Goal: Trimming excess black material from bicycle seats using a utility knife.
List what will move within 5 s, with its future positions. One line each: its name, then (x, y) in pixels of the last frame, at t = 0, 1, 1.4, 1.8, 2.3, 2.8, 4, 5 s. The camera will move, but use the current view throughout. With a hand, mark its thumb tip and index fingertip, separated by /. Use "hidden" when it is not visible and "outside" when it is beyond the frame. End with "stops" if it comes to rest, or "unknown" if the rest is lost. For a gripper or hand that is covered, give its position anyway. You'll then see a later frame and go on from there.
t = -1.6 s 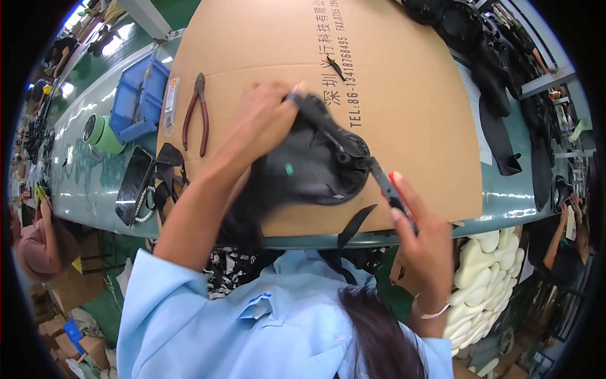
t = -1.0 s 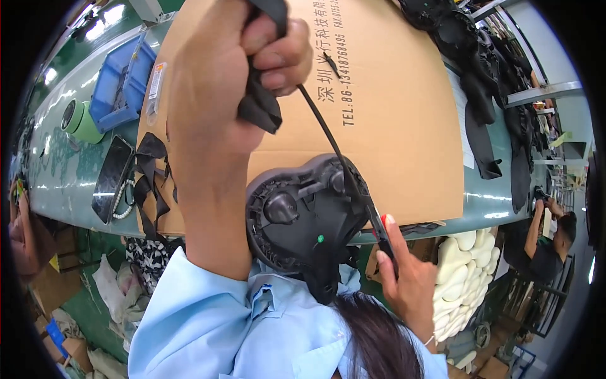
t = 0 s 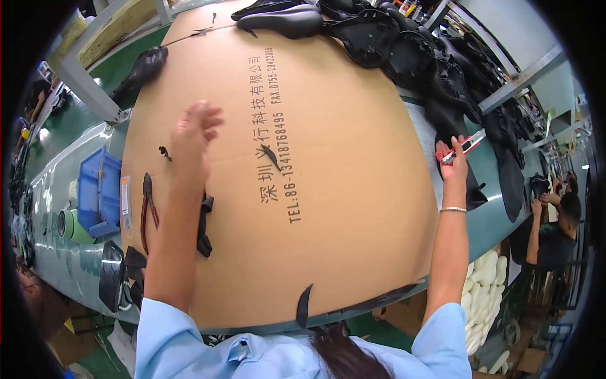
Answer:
red utility knife: (462, 148) (406, 253) (359, 285) (317, 264) (358, 312) (348, 323) (331, 315) (342, 263)
black bicycle seat: (447, 121) (268, 231) (256, 268) (251, 276) (234, 307) (251, 295) (258, 289) (260, 324)
left hand: (199, 103)/(206, 104) (209, 228)/(217, 205) (296, 251)/(276, 252) (286, 257)/(278, 259) (261, 264)/(261, 262) (271, 300)/(269, 294) (306, 275)/(301, 270) (222, 282)/(219, 275)
right hand: (452, 137)/(458, 135) (381, 261)/(395, 244) (343, 301)/(356, 283) (331, 279)/(321, 251) (360, 327)/(350, 300) (354, 332)/(359, 311) (335, 320)/(336, 288) (325, 284)/(334, 265)

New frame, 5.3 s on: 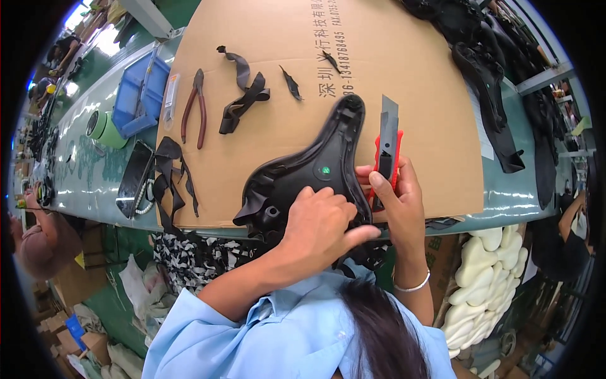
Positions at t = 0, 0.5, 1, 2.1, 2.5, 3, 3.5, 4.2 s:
red utility knife: (386, 154) (390, 204) (373, 233) (380, 176) (375, 191) (381, 173) (372, 199) (384, 183)
black bicycle seat: (312, 185) (308, 163) (313, 161) (299, 170) (297, 168) (289, 152) (292, 157) (300, 226)
long black trim strip: hidden hidden hidden (368, 90) (337, 133) (327, 120) (317, 107) (315, 176)
left hand: (370, 229)/(343, 225) (351, 185)/(344, 192) (312, 166)/(318, 169) (372, 63)/(371, 80) (326, 126)/(327, 120) (334, 131)/(325, 129) (315, 85)/(305, 89) (311, 188)/(307, 187)
right hand: (376, 169)/(379, 155) (399, 225)/(407, 184) (374, 255)/(388, 217) (375, 195)/(387, 157) (382, 212)/(381, 171) (381, 188)/(378, 155) (373, 222)/(380, 184) (406, 197)/(384, 163)

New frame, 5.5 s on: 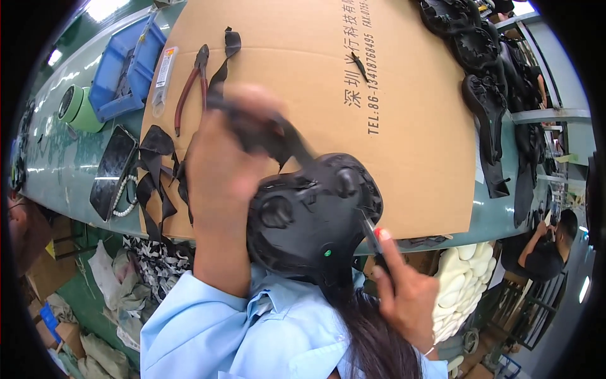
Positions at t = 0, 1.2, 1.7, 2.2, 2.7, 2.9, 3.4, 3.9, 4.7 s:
red utility knife: (375, 244) (438, 25) (463, 203) (399, 217) (382, 210) (391, 237) (404, 228) (424, 237) (431, 228)
black bicycle seat: (317, 227) outside outside hidden hidden hidden hidden hidden hidden
black bicycle seat: (447, 15) (421, 13) (342, 170) (335, 168) (330, 175) (331, 176) (334, 147) (347, 156) (334, 162)
long black trim strip: (265, 133) (250, 102) stops
left hand: (234, 90)/(232, 114) (344, 89)/(337, 73) (344, 141)/(358, 124) (374, 174)/(356, 174) (359, 177)/(346, 180) (370, 186)/(361, 186) (379, 197)/(369, 193) (351, 215)/(357, 200) (350, 191)/(345, 185)
right hand: (380, 271)/(388, 231) (427, 24)/(431, 21) (428, 208)/(437, 191) (387, 233)/(395, 214) (389, 224)/(395, 189) (393, 252)/(396, 219) (410, 250)/(416, 216) (417, 252)/(436, 225) (435, 240)/(438, 213)

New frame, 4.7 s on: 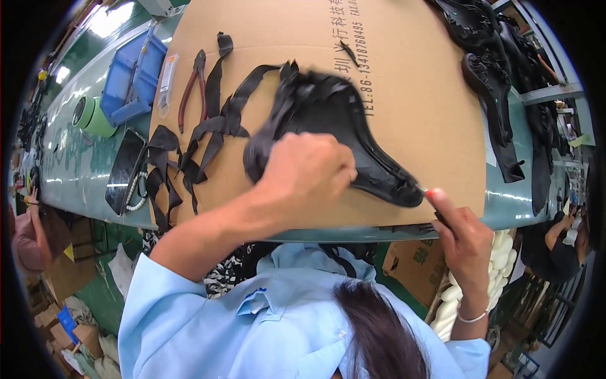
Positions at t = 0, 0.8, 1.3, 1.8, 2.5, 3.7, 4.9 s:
red utility knife: (437, 208) (361, 255) (395, 156) (367, 178) (400, 147) (398, 149) (387, 218)
black bicycle seat: (327, 142) (332, 152) (324, 153) (296, 158) (300, 122) (297, 162) (304, 156)
left hand: (347, 172)/(342, 167) (382, 133)/(376, 126) (320, 159)/(305, 150) (335, 174)/(328, 171) (365, 134)/(350, 127) (362, 131)/(351, 128) (353, 119)/(345, 120)
right hand: (443, 222)/(442, 190) (371, 264)/(375, 215) (364, 178)/(383, 156) (397, 206)/(382, 163) (421, 170)/(410, 136) (410, 172)/(404, 133) (384, 238)/(394, 199)

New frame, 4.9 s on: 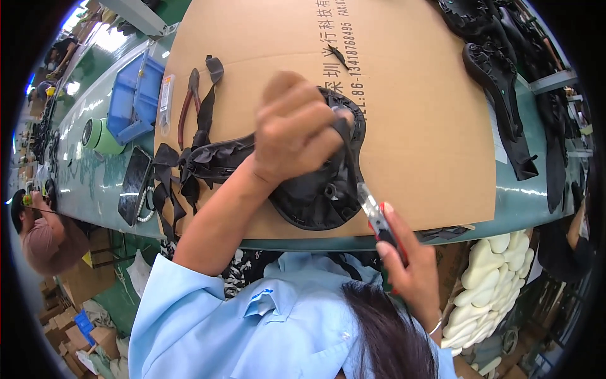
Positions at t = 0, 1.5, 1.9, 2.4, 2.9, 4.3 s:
red utility knife: (381, 226) (423, 246) (492, 109) (451, 164) (443, 186) (383, 136)
black bicycle seat: (298, 166) (326, 215) (330, 94) outside outside hidden
black bicycle seat: hidden hidden outside outside outside (316, 129)
long black trim strip: (347, 147) (260, 57) (283, 50) (306, 44) (294, 55) (294, 55)
left hand: (336, 127)/(325, 129) (231, 76)/(217, 55) (280, 58)/(287, 59) (342, 26)/(354, 14) outside (363, 149)/(353, 146)
right hand: (379, 245)/(387, 205) (381, 258)/(418, 225) (462, 109)/(481, 94) (437, 165)/(448, 153) (421, 185)/(432, 174) (369, 166)/(389, 143)

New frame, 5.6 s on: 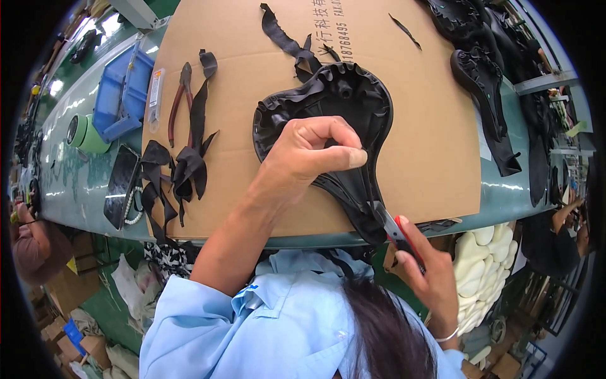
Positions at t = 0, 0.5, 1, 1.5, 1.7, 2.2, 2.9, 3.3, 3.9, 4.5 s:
red utility knife: (398, 237) (426, 232) (378, 223) (435, 227) (393, 244) (335, 274) (383, 136) (378, 204) (392, 224) (380, 224)
black bicycle seat: (333, 137) (351, 164) (335, 151) (321, 179) (328, 178) (325, 202) (292, 189) (297, 189) (291, 191) (290, 190)
left hand: (360, 159)/(356, 158) (339, 211)/(343, 193) (340, 173)/(335, 169) (360, 198)/(354, 194) (370, 187)/(365, 181) (398, 157)/(394, 153) (346, 180)/(320, 185) (349, 194)/(341, 200) (328, 194)/(322, 207) (319, 187)/(323, 197)
right hand: (400, 256)/(406, 219) (416, 247)/(446, 222) (386, 244)/(375, 214) (426, 247)/(446, 212) (401, 250)/(408, 217) (351, 281)/(346, 235) (373, 162)/(375, 146) (396, 226)/(388, 191) (393, 250)/(405, 212) (387, 247)/(389, 212)

